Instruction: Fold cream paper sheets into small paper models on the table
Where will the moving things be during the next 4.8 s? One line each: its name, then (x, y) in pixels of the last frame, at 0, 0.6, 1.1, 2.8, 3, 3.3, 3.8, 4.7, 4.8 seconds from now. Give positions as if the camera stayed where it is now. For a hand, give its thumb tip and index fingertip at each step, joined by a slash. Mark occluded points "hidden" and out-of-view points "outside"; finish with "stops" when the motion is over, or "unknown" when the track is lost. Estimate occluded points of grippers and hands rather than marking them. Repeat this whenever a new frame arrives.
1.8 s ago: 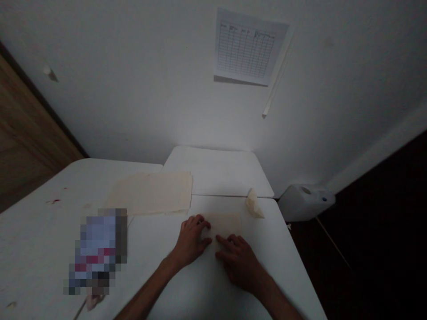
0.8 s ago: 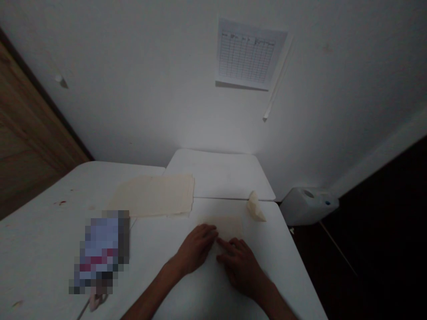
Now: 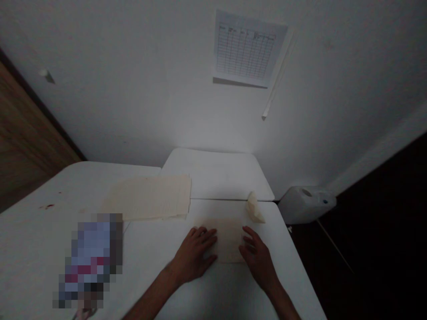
left hand: (214, 256)/(219, 241) (213, 256)/(221, 255) (214, 261)/(220, 244) (226, 255)/(222, 243) (214, 249)/(219, 249) (209, 251)/(214, 252) (212, 253)/(215, 256) (214, 261)/(218, 254) (214, 260)/(217, 254)
right hand: (242, 246)/(243, 229) (242, 240)/(245, 226) (244, 253)/(237, 257) (239, 261)/(237, 267) (237, 255)/(234, 259) (228, 240)/(225, 236) (220, 235)/(217, 224) (222, 233)/(220, 219) (222, 233)/(220, 219)

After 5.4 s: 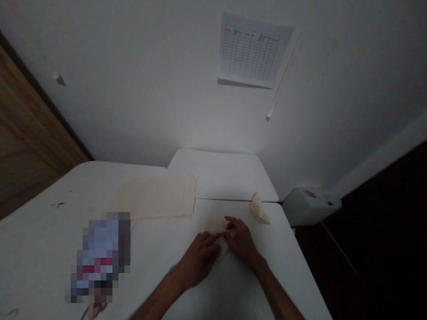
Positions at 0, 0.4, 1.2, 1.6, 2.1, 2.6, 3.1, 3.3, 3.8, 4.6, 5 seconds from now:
right hand: (226, 233)/(225, 219) (226, 233)/(225, 219) (230, 241)/(226, 240) (231, 253)/(225, 250) (235, 266)/(223, 259) (230, 269)/(222, 259) (239, 248)/(235, 242) (243, 241)/(240, 237) (232, 255)/(223, 242) (238, 250)/(234, 234) (235, 270)/(221, 251)

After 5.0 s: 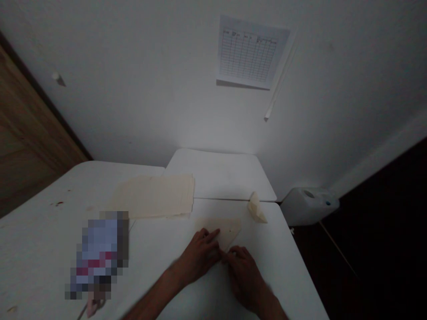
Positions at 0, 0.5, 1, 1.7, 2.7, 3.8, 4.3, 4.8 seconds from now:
cream paper sheet being folded: (222, 234) (221, 235) (220, 234) (218, 237) (211, 235) stops
left hand: (218, 257)/(219, 255) (216, 259)/(218, 254) (216, 257)/(219, 254) (214, 235)/(217, 240) (207, 231)/(211, 218) (204, 232)/(206, 233) (206, 229)/(209, 231) (205, 234)/(210, 232)
right hand: (233, 268)/(219, 249) (248, 244)/(240, 227) (231, 252)/(220, 235) (225, 230)/(222, 223) (219, 230)/(217, 216) (224, 230)/(219, 229) (215, 228)/(215, 229) (220, 234)/(215, 229)

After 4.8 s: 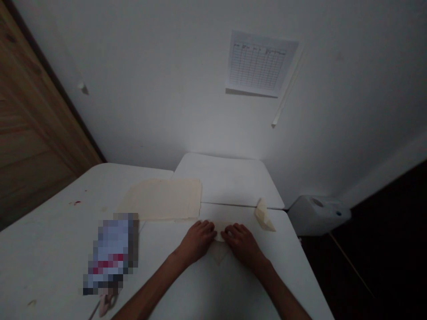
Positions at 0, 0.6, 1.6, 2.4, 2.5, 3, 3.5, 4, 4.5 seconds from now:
right hand: (227, 240)/(222, 235) (230, 242)/(221, 234) (248, 242)/(241, 233) (225, 245)/(217, 238) (225, 245)/(217, 238) (226, 243)/(217, 238) (232, 246)/(223, 239) (226, 243)/(222, 240) (226, 245)/(221, 239)

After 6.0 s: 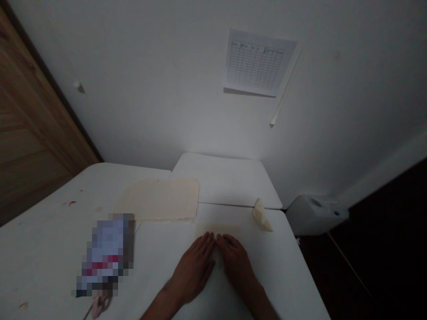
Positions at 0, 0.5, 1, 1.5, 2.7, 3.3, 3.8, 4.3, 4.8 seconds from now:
left hand: (212, 262)/(219, 241) (206, 264)/(208, 240) (216, 261)/(217, 240) (214, 261)/(217, 240) (203, 241)/(208, 224) (203, 237)/(205, 240) (204, 232)/(206, 235) (202, 245)/(208, 246) (200, 253)/(204, 252)
right hand: (228, 252)/(216, 237) (241, 253)/(230, 238) (245, 253)/(236, 237) (244, 253)/(236, 237) (230, 243)/(227, 221) (232, 242)/(229, 234) (232, 238)/(234, 238) (236, 248)/(230, 249) (238, 255)/(232, 253)

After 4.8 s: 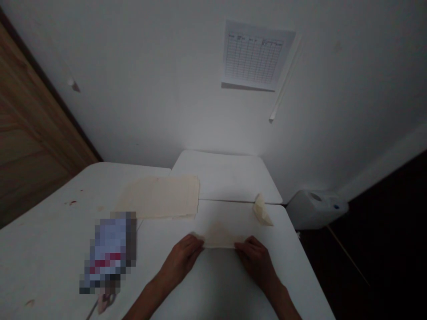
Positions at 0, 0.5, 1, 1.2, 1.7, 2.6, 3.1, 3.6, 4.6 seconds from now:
left hand: (202, 248)/(206, 247) (206, 237)/(204, 241) (205, 238)/(205, 239) (205, 238)/(206, 236) (203, 251)/(221, 247) (206, 255)/(221, 249) stops
right hand: (239, 249)/(233, 247) (238, 241)/(238, 230) (238, 242)/(240, 227) (240, 241)/(241, 227) (239, 241)/(241, 228) (241, 241)/(244, 228) (241, 243)/(241, 227) (242, 250)/(235, 241) (238, 261)/(237, 247)

